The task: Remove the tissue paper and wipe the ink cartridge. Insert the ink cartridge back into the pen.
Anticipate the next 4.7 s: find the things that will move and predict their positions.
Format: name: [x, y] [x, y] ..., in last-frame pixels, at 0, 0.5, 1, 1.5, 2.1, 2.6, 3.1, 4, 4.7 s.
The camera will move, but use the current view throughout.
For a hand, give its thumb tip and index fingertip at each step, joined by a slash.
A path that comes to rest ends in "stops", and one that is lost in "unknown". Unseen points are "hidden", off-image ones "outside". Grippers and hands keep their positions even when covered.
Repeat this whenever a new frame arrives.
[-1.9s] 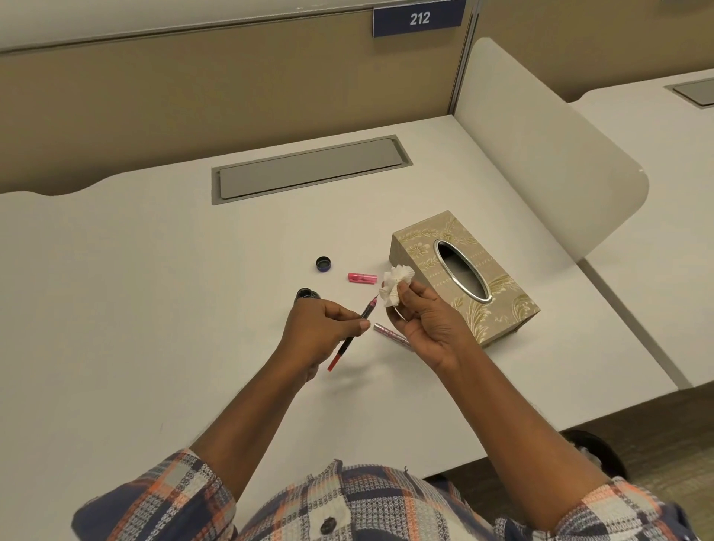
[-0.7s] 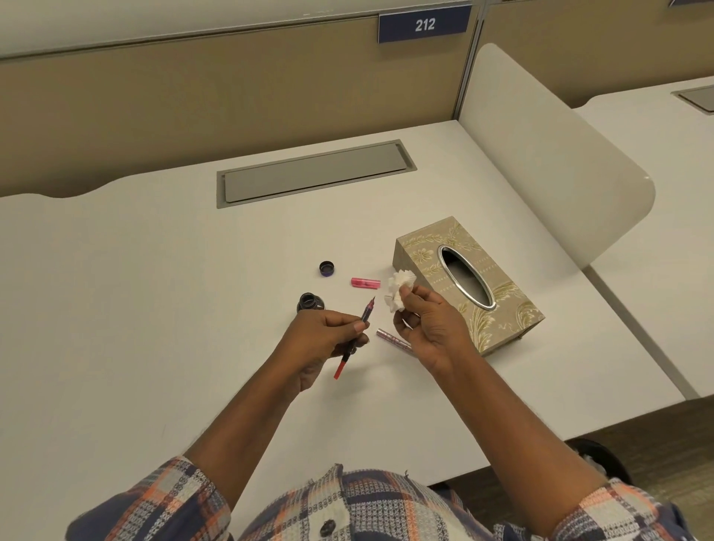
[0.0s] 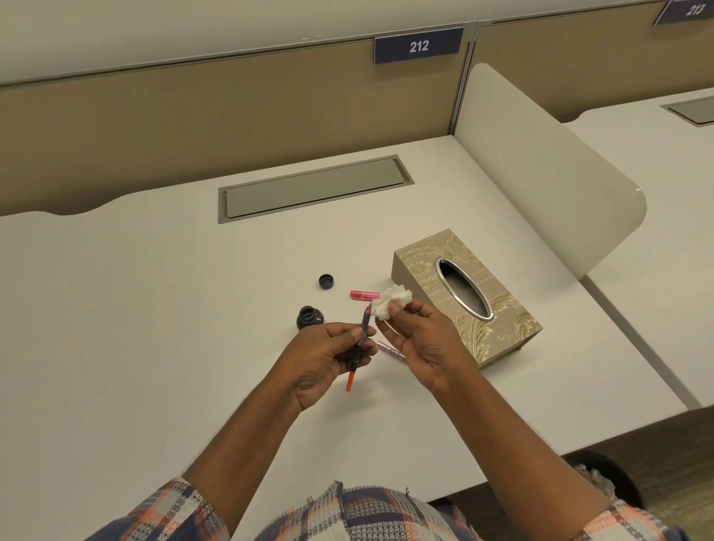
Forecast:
crumpled white tissue: [392, 300] [382, 307] [356, 314] [345, 293] [314, 267] [323, 273] [333, 280] stops
pen nib section with ink cartridge: [361, 334] [369, 326] [351, 322] [336, 304] [309, 282] [312, 284] [319, 289] stops
silvery pink pen barrel: [392, 350] [392, 350] [392, 350] [394, 352] [362, 330] [350, 316] stops
left hand: [361, 333]/[373, 334] [364, 326]/[376, 318] [349, 321]/[356, 314] [332, 300]/[340, 294] [306, 278]/[316, 274] [317, 285]/[326, 279] [325, 295]/[332, 287] stops
right hand: [387, 308]/[386, 302] [368, 319]/[374, 313] [388, 334]/[401, 322] [409, 357]/[407, 359] [375, 342]/[378, 340] [365, 330]/[367, 324] [365, 326]/[369, 321] [367, 324]/[368, 324] [376, 322]/[365, 338]

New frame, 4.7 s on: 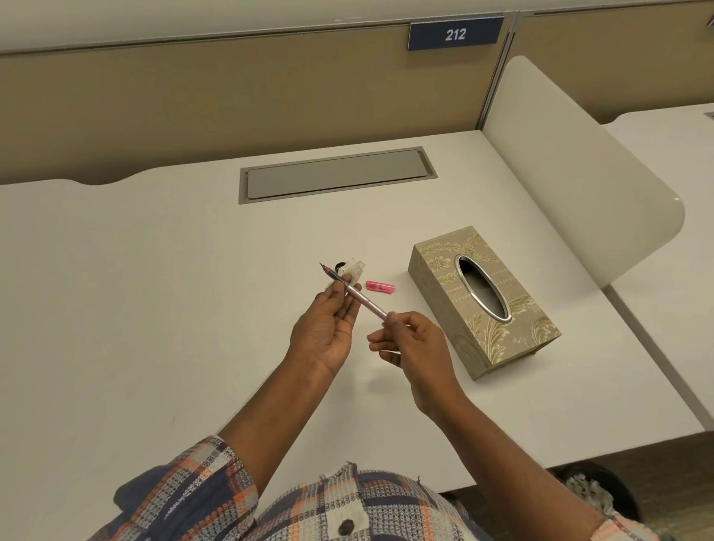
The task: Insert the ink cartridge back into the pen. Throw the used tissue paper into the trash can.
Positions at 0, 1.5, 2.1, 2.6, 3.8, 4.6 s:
crumpled white tissue: [351, 270] [358, 272] [361, 278] [360, 283] [291, 308] [291, 334]
pen nib section with ink cartridge: [337, 278] [341, 278] [345, 283] [345, 287] [381, 324] [378, 323]
silvery pink pen barrel: [370, 305] [372, 305] [375, 314] [370, 316] [395, 345] [393, 348]
left hand: [343, 287]/[350, 279] [348, 290]/[354, 281] [353, 297]/[357, 288] [354, 302]/[359, 292] [289, 312]/[286, 313] [285, 340]/[281, 343]
right hand: [393, 314]/[381, 329] [391, 318]/[386, 322] [380, 321]/[380, 327] [375, 332]/[380, 326] [395, 349]/[394, 345] [389, 355]/[397, 347]

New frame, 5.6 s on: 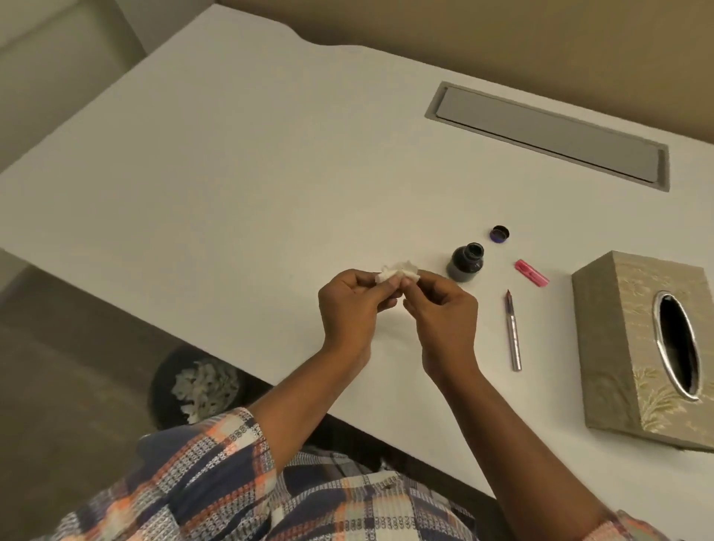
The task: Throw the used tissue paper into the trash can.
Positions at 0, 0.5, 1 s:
crumpled white tissue: [398, 273] [260, 244] [65, 266]
left hand: [394, 279]/[384, 280] [262, 254]/[263, 250] [72, 282]/[50, 279]
right hand: [401, 280]/[398, 270] [258, 246]/[253, 248] [57, 270]/[56, 276]

